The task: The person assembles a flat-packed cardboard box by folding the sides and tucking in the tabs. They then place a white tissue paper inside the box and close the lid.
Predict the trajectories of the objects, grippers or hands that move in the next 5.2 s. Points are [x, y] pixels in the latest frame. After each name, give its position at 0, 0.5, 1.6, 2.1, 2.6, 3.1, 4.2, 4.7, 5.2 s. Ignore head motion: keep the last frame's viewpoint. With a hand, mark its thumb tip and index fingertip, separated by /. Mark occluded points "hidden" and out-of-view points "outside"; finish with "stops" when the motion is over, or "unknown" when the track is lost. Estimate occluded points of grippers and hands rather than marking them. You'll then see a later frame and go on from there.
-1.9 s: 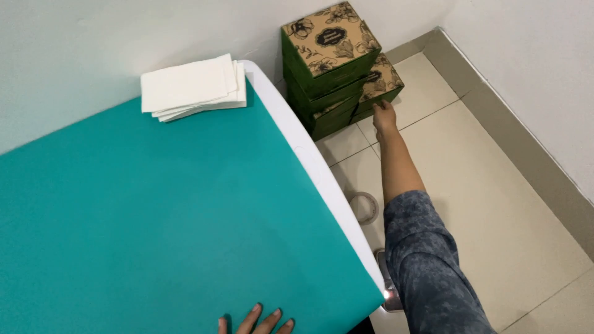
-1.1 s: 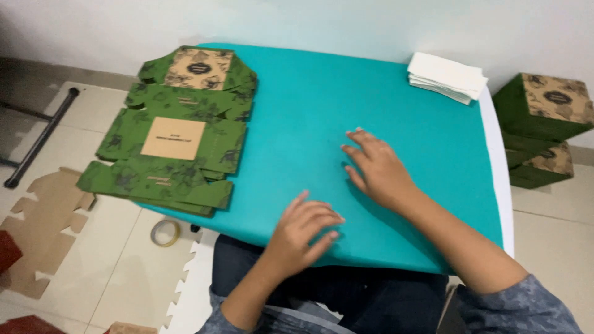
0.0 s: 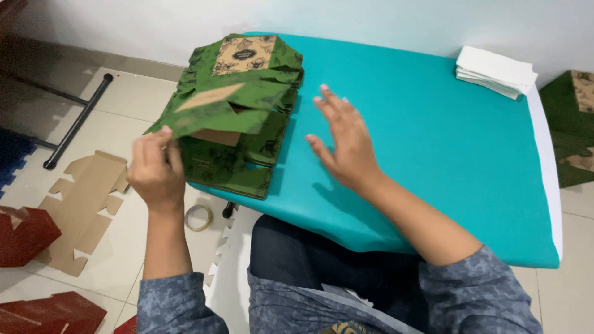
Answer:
green floral cardboard box blank: [226, 91] [338, 84] [389, 122] [388, 110] [382, 110] [386, 112] [389, 109] [400, 124] [394, 122]
left hand: [169, 132]/[171, 136] [311, 150]/[305, 151] [369, 188]/[373, 170] [369, 156]/[365, 154] [371, 142]/[375, 121] [372, 154]/[371, 139] [366, 145]/[363, 132] [366, 133]/[365, 97] [367, 108]/[351, 68]
right hand: [308, 135]/[315, 99] [452, 100]/[448, 88] [418, 150]/[428, 124] [425, 163]/[419, 162] [420, 150]/[424, 135] [395, 167]/[393, 144] [449, 151]/[444, 140] [475, 130]/[467, 127] [536, 84]/[529, 79]

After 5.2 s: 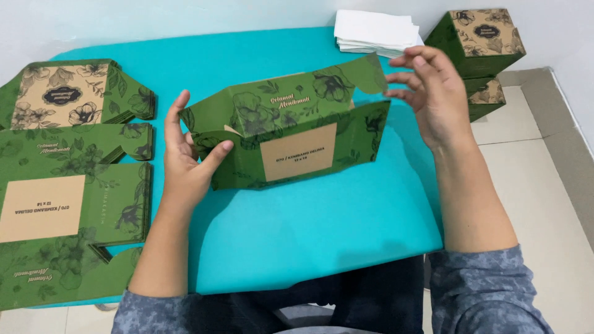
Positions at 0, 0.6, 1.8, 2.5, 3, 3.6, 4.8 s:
green floral cardboard box blank: [290, 125] [281, 127] [291, 129] [300, 113] [292, 120] stops
left hand: [229, 142]/[187, 95] [235, 133]/[193, 88] [254, 150]/[235, 121] [221, 135]/[209, 118] [242, 151]/[208, 115] [271, 172]/[266, 142] [275, 181]/[262, 140]
right hand: [415, 60]/[407, 53] [302, 178]/[287, 158] [350, 148]/[359, 146] [379, 92]/[367, 97] [370, 99]/[363, 107] [362, 114]/[371, 100] [359, 103]/[367, 95]

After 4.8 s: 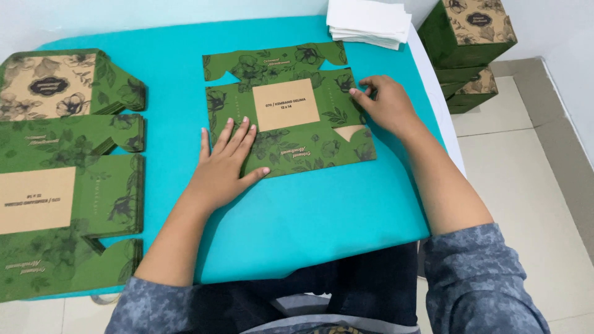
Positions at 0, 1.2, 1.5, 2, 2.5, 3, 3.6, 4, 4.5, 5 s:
green floral cardboard box blank: [286, 109] [302, 139] [305, 139] [304, 135] [303, 131] [306, 131] [306, 131] [306, 130] [306, 132] [311, 124]
left hand: [270, 169]/[256, 129] [198, 206]/[195, 155] [205, 218]/[223, 194] [209, 164]/[199, 159] [210, 154]/[196, 157] [219, 171]/[208, 151] [219, 179]/[209, 152] [210, 179]/[207, 153] [248, 200]/[242, 172] [252, 164]/[237, 169]
right hand: [353, 91]/[360, 84] [299, 195]/[280, 184] [288, 222]/[284, 185] [273, 186]/[290, 183] [262, 180]/[272, 167] [244, 192]/[237, 175] [242, 197]/[233, 176] [250, 195]/[251, 176] [324, 128]/[309, 124] [311, 120]/[307, 127]

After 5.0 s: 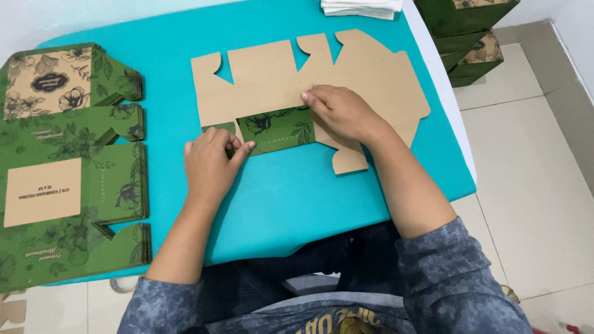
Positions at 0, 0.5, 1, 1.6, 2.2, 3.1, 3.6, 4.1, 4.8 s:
green floral cardboard box blank: [306, 100] [306, 99] [302, 99] [303, 98] [301, 90] [298, 93] [286, 98] [280, 99] [279, 98]
left hand: [251, 146]/[236, 151] [252, 149]/[236, 150] [251, 149]/[235, 150] [293, 154]/[289, 138] [327, 134]/[306, 132] [322, 139]/[306, 134] [323, 129]/[316, 129] [321, 138]/[319, 134] [339, 157]/[340, 134]
right hand: [305, 95]/[302, 104] [296, 119]/[283, 108] [338, 149]/[316, 141] [377, 125]/[358, 115] [354, 143]/[337, 129] [351, 141]/[339, 136] [380, 139]/[356, 122] [392, 143]/[382, 132] [371, 123]/[366, 116]

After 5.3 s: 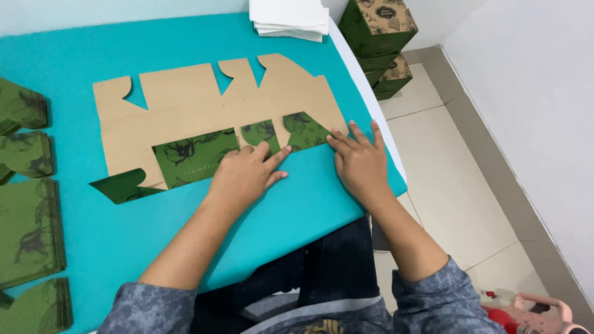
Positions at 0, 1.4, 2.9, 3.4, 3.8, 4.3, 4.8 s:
green floral cardboard box blank: [218, 117] [218, 145] [234, 141] [231, 144] [225, 139] [225, 158] [268, 156]
left hand: [288, 175]/[286, 152] [229, 254]/[209, 233] [231, 256]/[229, 245] [287, 263]/[279, 234] [287, 282]/[271, 242] [272, 288]/[257, 247] [188, 249]/[174, 214]
right hand: [339, 149]/[327, 139] [264, 240]/[259, 230] [286, 245]/[278, 224] [274, 179]/[266, 156] [263, 185]/[255, 155] [251, 194]/[246, 162] [259, 226]/[258, 188]

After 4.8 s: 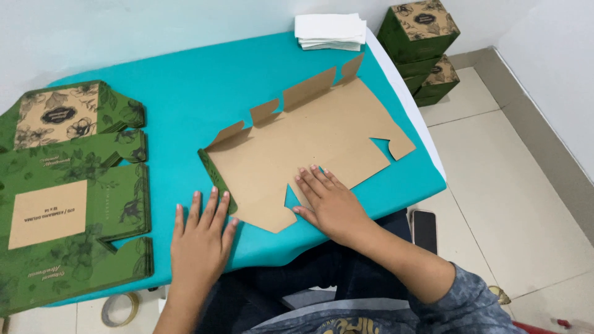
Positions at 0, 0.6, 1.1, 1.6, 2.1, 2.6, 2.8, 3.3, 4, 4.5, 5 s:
green floral cardboard box blank: [306, 148] [303, 137] [294, 129] [297, 128] [296, 130] [299, 126] [301, 126] [300, 120] stops
left hand: [236, 223]/[227, 193] [223, 196]/[215, 163] [217, 183]/[213, 168] [214, 181]/[212, 173] [213, 180]/[209, 171] [235, 179]/[237, 176] [269, 183]/[247, 170] [275, 155]/[248, 168] [275, 156]/[249, 171] [277, 157]/[249, 171] [276, 160]/[272, 153]
right hand: [296, 210]/[297, 177] [259, 180]/[251, 171] [258, 167]/[257, 164] [254, 166]/[241, 160] [259, 172]/[249, 170] [287, 157]/[268, 158] [301, 127]/[288, 128] [301, 129]/[297, 130] [299, 152]/[308, 125] [300, 157]/[296, 104] [341, 166]/[330, 126]

